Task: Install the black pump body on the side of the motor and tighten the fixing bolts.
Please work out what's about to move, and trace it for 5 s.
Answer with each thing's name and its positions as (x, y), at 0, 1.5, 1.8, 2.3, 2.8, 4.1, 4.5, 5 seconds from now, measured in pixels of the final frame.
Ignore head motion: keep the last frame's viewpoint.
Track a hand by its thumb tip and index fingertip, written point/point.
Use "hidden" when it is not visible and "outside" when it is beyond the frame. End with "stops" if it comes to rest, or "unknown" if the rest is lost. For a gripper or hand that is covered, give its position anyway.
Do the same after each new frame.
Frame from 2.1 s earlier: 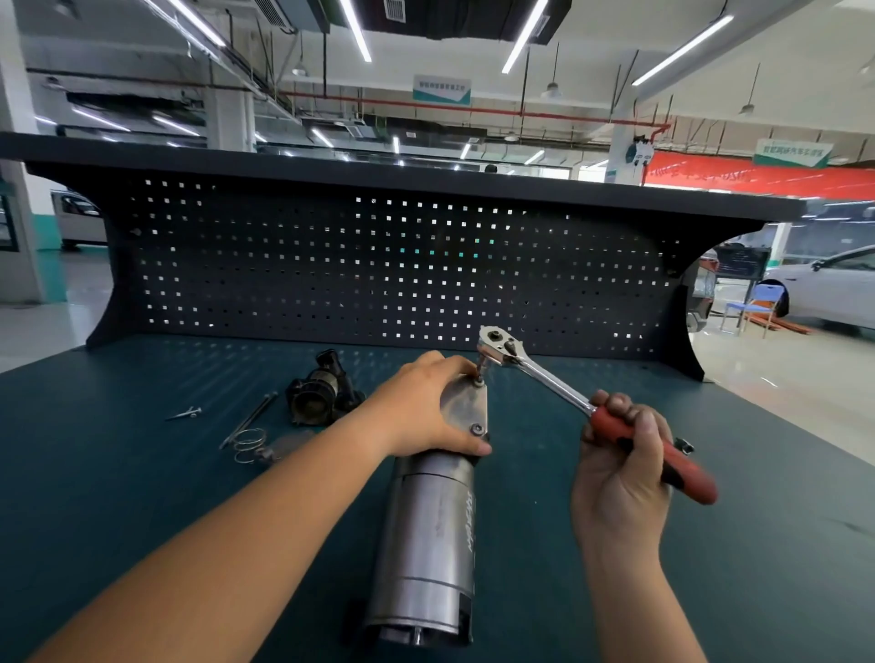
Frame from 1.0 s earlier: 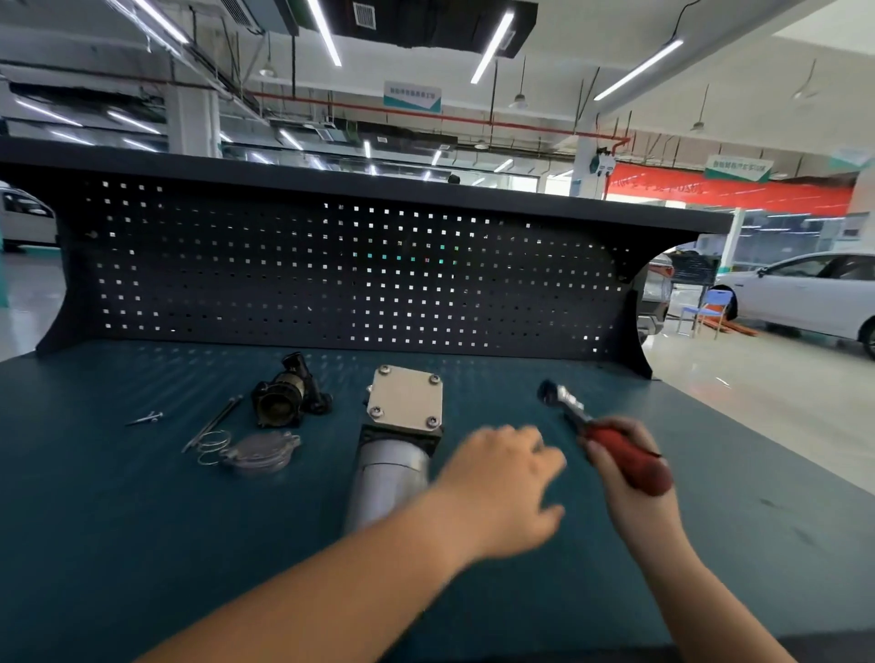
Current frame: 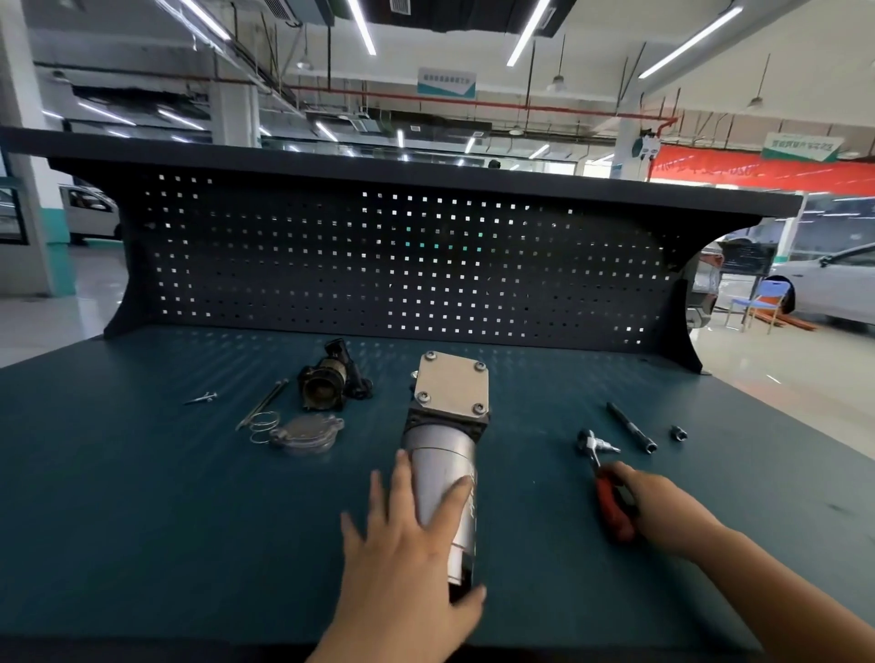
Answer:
red-handled ratchet wrench: (603, 480) (564, 460) stops
silver cylindrical motor assembly: (443, 458) (416, 459) (420, 437) (420, 432) (417, 451) (415, 460) (426, 469) (411, 497)
left hand: (497, 581)/(481, 459) (420, 523)/(383, 405) (407, 481)/(389, 407) (404, 465)/(379, 427) (410, 456)/(387, 442) (340, 468)/(363, 456) (337, 524)/(377, 477) (327, 523)/(374, 471)
right hand: (623, 507)/(597, 470) (459, 399)/(468, 364) (449, 366)/(457, 373) (451, 364)/(460, 383) (445, 388)/(456, 412) (428, 517)/(400, 431) (431, 514)/(405, 433) (394, 548)/(411, 445)

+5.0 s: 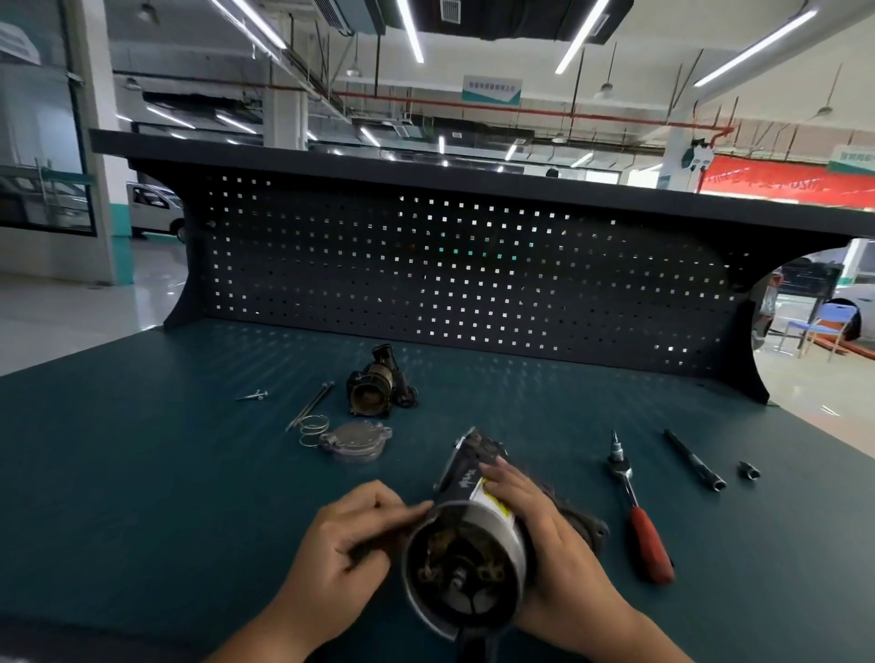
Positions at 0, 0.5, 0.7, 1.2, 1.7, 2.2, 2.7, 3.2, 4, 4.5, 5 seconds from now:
silver cylindrical motor assembly: (481, 526) (510, 446) (498, 439) (489, 443) stops
wire coil spring: (313, 431) (313, 431) (313, 431) (313, 431) (314, 429) (416, 458) (585, 486) (528, 491) (540, 488) stops
black plastic pump body: (375, 385) (375, 385) (375, 385) (375, 385) (375, 385) (375, 385) (375, 385) (375, 385) (381, 380) (379, 380) (341, 326)
left hand: (389, 543)/(440, 493) (516, 448)/(479, 365) (508, 424)/(478, 353) (454, 411)/(460, 371) (313, 443)/(322, 414) (441, 487)/(415, 435) (489, 494)/(485, 456) (445, 447)/(434, 412) (381, 374)/(384, 364) (396, 396)/(358, 375) (345, 326)/(331, 331)
right hand: (458, 579)/(479, 468) (492, 486)/(497, 420) (496, 450)/(495, 401) (504, 450)/(510, 414) (554, 440)/(526, 432) (553, 490)/(557, 455) (549, 511)/(560, 462) (535, 493)/(523, 459) (557, 486)/(539, 460) (555, 484)/(537, 456) (556, 483)/(533, 463)

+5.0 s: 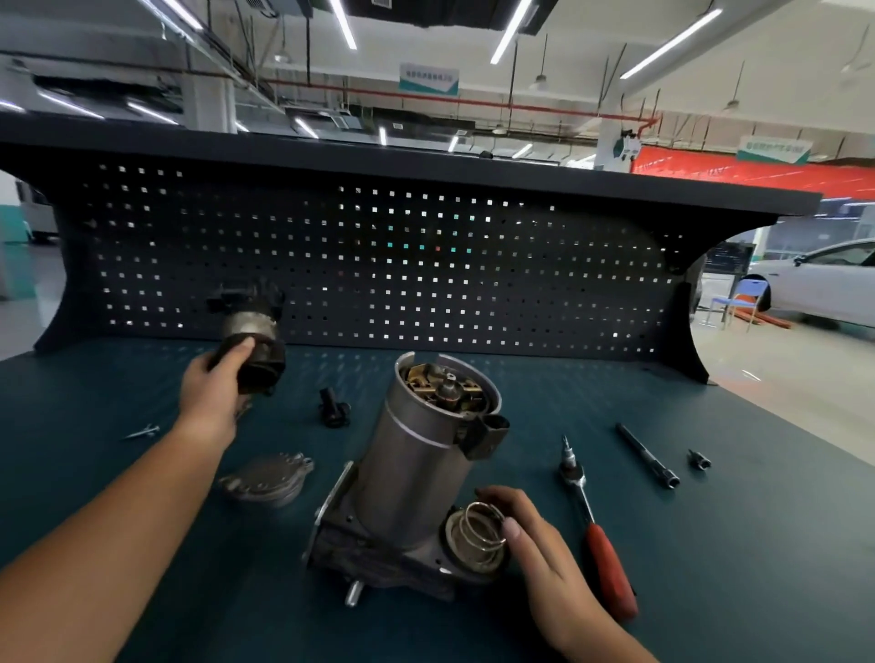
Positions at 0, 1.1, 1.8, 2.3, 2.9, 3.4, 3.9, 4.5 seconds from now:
wire coil spring: (481, 529) (498, 620) stops
black plastic pump body: (250, 339) (662, 530) (535, 452) (510, 470) (517, 472) (513, 470) (512, 479) (505, 491)
left hand: (246, 342)/(233, 347) outside/(622, 563) (380, 532)/(361, 454) (376, 524)/(361, 454) (372, 522)/(361, 457) (424, 548)/(357, 458) (446, 573)/(367, 435) (420, 569)/(364, 432)
right hand: (499, 521)/(472, 495) (694, 501)/(608, 492) (531, 461)/(536, 412) (497, 473)/(513, 431) (497, 503)/(518, 440) (475, 537)/(502, 459) (469, 540)/(495, 478) (465, 580)/(477, 517)

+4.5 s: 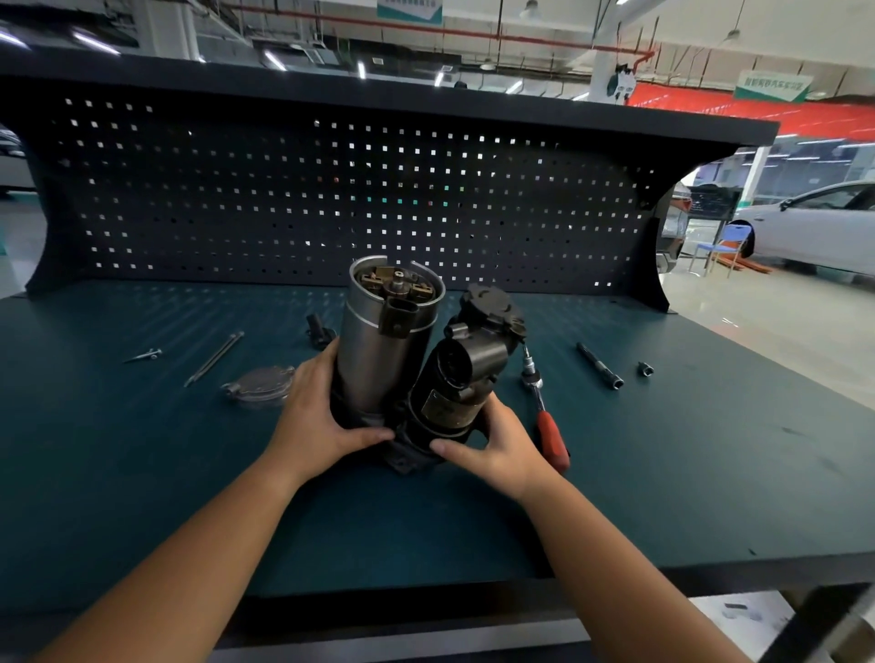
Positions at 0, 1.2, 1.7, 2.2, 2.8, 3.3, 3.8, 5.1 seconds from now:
black plastic pump body: (462, 372) (455, 374) (459, 376) (532, 362) (557, 395) (577, 408) (570, 399) (492, 357)
left hand: (394, 432)/(345, 334) (392, 418)/(344, 332) (360, 385)/(341, 334) (330, 368)/(298, 323) (529, 456)/(543, 437) (562, 502)/(487, 409) (536, 481)/(493, 398) (369, 437)/(340, 346)
right hand: (430, 441)/(440, 395) (458, 423)/(454, 402) (439, 405)/(449, 355) (553, 357)/(502, 294) (603, 381)/(501, 342) (615, 406)/(511, 342) (600, 423)/(522, 355) (464, 369)/(495, 334)

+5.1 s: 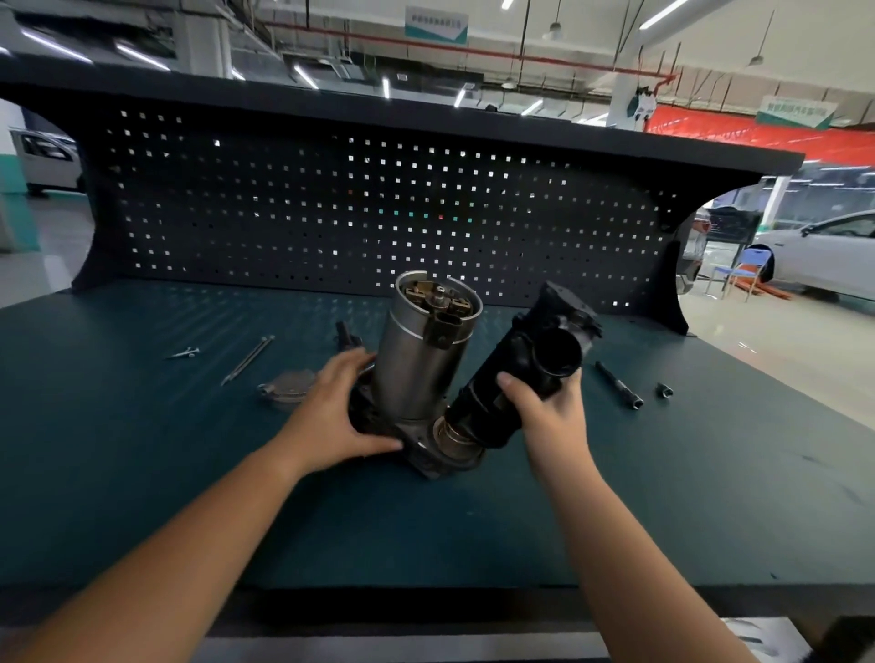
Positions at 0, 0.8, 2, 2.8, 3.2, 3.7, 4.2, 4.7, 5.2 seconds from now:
silver cylindrical motor assembly: (417, 375) (420, 370) (418, 371) (421, 371) (415, 375) (414, 371) (425, 367) (438, 398) (457, 396)
black plastic pump body: (524, 372) (503, 373) (499, 375) (500, 374) (488, 385) (476, 388) (493, 382) (520, 377) (531, 409)
left hand: (400, 443)/(374, 354) (414, 435)/(369, 368) (432, 427)/(373, 364) (446, 436)/(377, 356) (434, 433)/(384, 357) (407, 438)/(386, 351) (298, 368)/(302, 350) (492, 386)/(475, 357) (504, 384)/(485, 383)
right hand: (496, 382)/(526, 350) (473, 391)/(501, 353) (461, 423)/(480, 391) (460, 430)/(476, 398) (460, 437)/(464, 401) (444, 451)/(456, 418) (459, 436)/(466, 394) (489, 418)/(488, 393) (491, 431)/(504, 405)

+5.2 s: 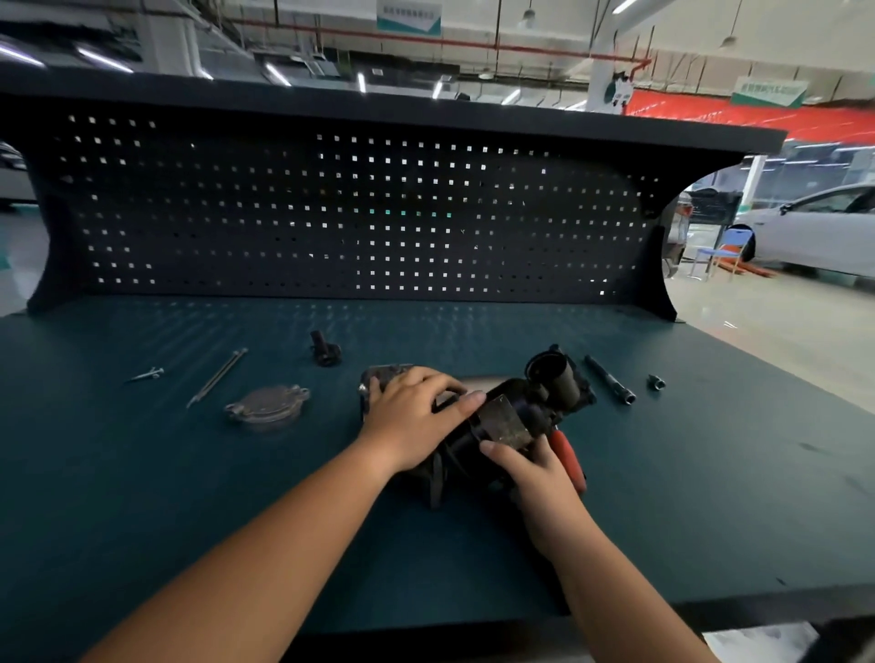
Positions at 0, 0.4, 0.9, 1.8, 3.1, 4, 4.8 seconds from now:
silver cylindrical motor assembly: (437, 407) (449, 407) (451, 409) (388, 403) stops
black plastic pump body: (517, 417) (557, 425) (571, 433) (555, 449) (497, 452) stops
short silver bolt: (146, 375) (146, 375) (146, 375) (146, 375) (146, 375) (148, 373) (406, 523)
left hand: (486, 393)/(468, 390) (463, 390)/(450, 366) (495, 429)/(479, 380) (453, 418)/(458, 399) (135, 425)/(147, 416) (135, 368)/(136, 366) (386, 535)/(396, 523)
right hand: (475, 443)/(488, 414) (522, 443)/(532, 422) (543, 456)/(546, 439) (543, 450)/(543, 443) (481, 415)/(528, 451) (176, 364)/(165, 354) (409, 536)/(406, 527)

